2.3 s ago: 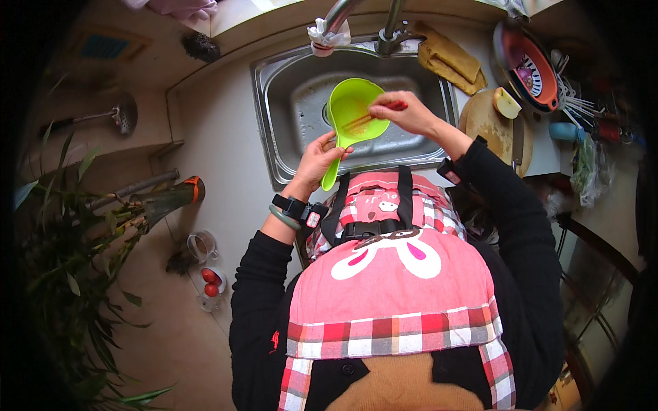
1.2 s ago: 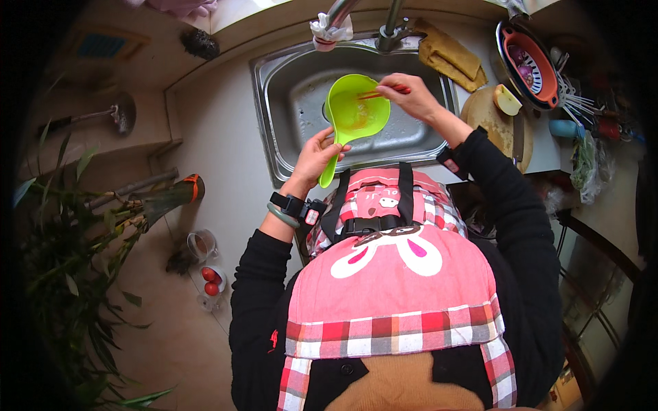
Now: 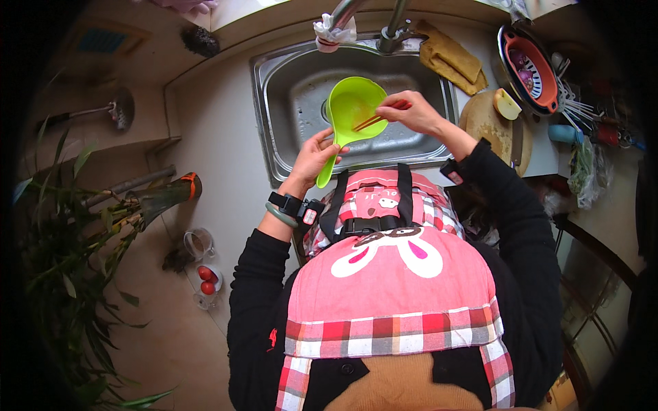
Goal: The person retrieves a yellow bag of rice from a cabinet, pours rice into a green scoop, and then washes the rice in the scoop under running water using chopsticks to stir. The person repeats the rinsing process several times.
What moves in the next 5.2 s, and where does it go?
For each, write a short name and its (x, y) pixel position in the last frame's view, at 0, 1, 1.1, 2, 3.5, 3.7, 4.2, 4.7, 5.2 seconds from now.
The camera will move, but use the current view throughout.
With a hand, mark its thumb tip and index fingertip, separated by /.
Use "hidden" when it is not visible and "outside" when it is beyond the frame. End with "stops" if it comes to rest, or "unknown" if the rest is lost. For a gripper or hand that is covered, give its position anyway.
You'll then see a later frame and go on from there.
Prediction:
pair of red chopsticks: (380, 116) (373, 108) (374, 102) (387, 114) (387, 106) (382, 116) (383, 117) (381, 113) (380, 95)
right hand: (382, 106)/(381, 106) (380, 99)/(379, 99) (380, 97)/(378, 96) (385, 107)/(385, 110) (389, 102)/(384, 103) (388, 105)/(385, 107) (385, 113)/(382, 115) (384, 103)/(379, 105) (377, 97)/(374, 94)

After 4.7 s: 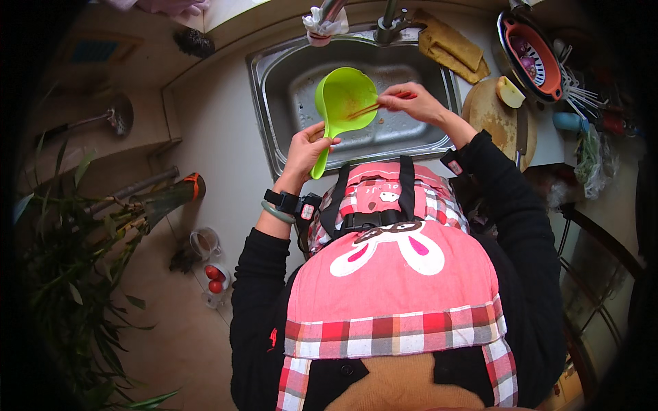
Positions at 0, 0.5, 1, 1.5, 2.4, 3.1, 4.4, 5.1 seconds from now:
green plastic scoop: (344, 104) (348, 102) (354, 112) (354, 107) stops
pair of red chopsticks: (380, 105) (378, 87) (372, 107) (386, 88) (380, 110) (383, 111) (388, 89) (389, 87)
left hand: (333, 139)/(330, 123) (332, 139)/(331, 124) (333, 143)/(337, 133) (331, 141)/(334, 128) (334, 139)/(337, 127) (337, 142)/(339, 129) stops
right hand: (383, 94)/(378, 97) (375, 89)/(372, 86) (374, 102)/(372, 101) (385, 88)/(382, 85) (380, 105)/(377, 105) (381, 106)/(379, 106) (391, 86)/(390, 87) (392, 85)/(391, 86)

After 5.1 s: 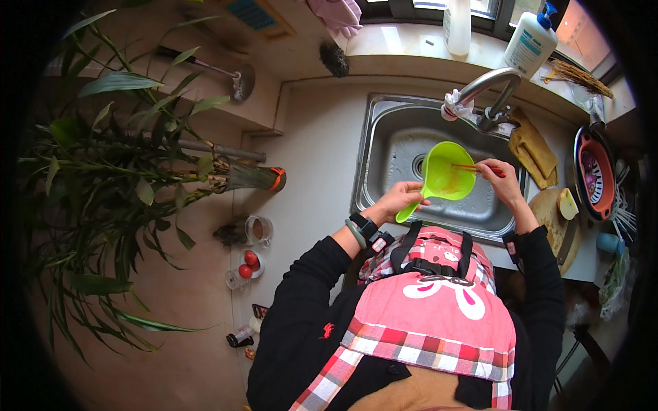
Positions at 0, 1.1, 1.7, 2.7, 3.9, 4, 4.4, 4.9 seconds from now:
pair of red chopsticks: (477, 169) (478, 172) (466, 178) (480, 175) (482, 167) (484, 167) (478, 173) (469, 180)
right hand: (480, 167)/(478, 168) (477, 171)/(475, 172) (471, 177)/(468, 178) (483, 169)/(481, 167) (470, 163)/(469, 157) (470, 165)/(471, 160) (478, 164)/(477, 166) (470, 173)/(468, 176)

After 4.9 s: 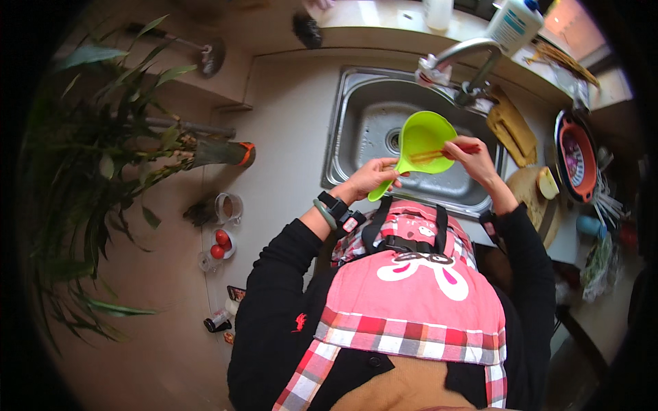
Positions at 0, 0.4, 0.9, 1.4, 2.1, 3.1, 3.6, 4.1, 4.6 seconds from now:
pair of red chopsticks: (445, 153) (442, 147) (452, 135) (446, 153) (455, 150) (457, 143) (454, 155) (454, 147) (458, 148)
right hand: (447, 146)/(444, 149) (446, 143)/(440, 143) (451, 137)/(449, 134) (447, 145)/(445, 148) (453, 143)/(453, 143) (453, 141)/(453, 138) (450, 147)/(449, 148) (452, 145)/(450, 144) (455, 143)/(453, 142)

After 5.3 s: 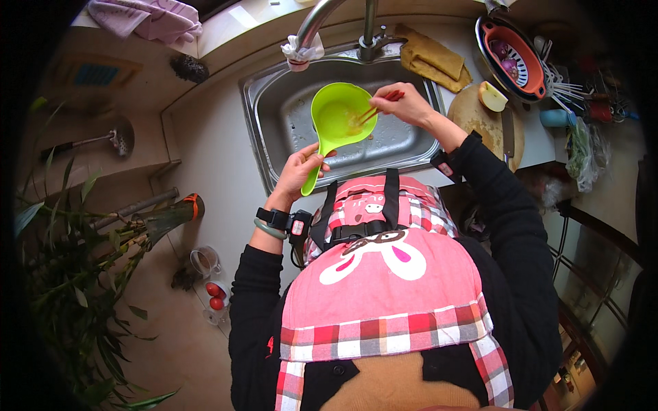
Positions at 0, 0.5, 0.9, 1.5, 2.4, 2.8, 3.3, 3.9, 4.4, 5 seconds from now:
green plastic scoop: (341, 118) (339, 119) (335, 121) (334, 119) (290, 128) (284, 121) (278, 123) (276, 127) (285, 127) (295, 124)
pair of red chopsticks: (375, 109) (373, 103) (373, 100) (373, 106) (388, 90) (382, 92) (379, 98) (382, 90) (342, 100) (343, 97)
left hand: (323, 155)/(328, 143) (319, 157)/(325, 143) (318, 157)/(324, 144) (318, 155)/(323, 143) (285, 170)/(284, 154) (277, 175)/(272, 154) (276, 176)/(270, 154) (275, 177)/(270, 157) (280, 174)/(276, 155) (288, 172)/(285, 153)
right hand: (371, 103)/(372, 103) (368, 105)/(368, 105) (370, 101)/(367, 99) (370, 111)/(369, 112) (394, 83)/(387, 84) (389, 84)/(382, 85) (386, 88)/(380, 90) (392, 81)/(385, 82) (348, 95)/(343, 94) (345, 102)/(340, 101)

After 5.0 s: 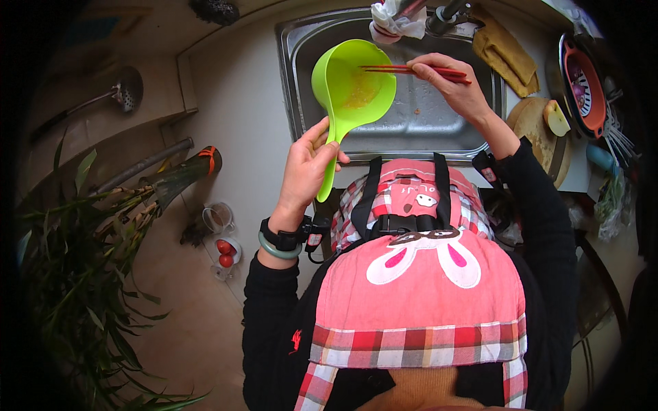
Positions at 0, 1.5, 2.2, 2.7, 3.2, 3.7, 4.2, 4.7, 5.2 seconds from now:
green plastic scoop: (352, 88) (359, 93) stops
pair of red chopsticks: (415, 71) (420, 74) (421, 75) (424, 72) (422, 74) (418, 85) (416, 93) (414, 99) (421, 94)
left hand: (337, 144)/(333, 118) (341, 145)/(342, 120) (343, 146)/(342, 121) (344, 145)/(344, 120) (344, 145)/(341, 121) (344, 144)/(342, 119) (344, 144)/(343, 120) stops
right hand: (417, 78)/(410, 75) (426, 81)/(418, 76) (430, 78)/(422, 75) (430, 77)/(424, 78) (427, 82)/(422, 81) (426, 87)/(420, 87) (428, 83)/(420, 83) (431, 83)/(422, 85) (436, 81)/(428, 82)

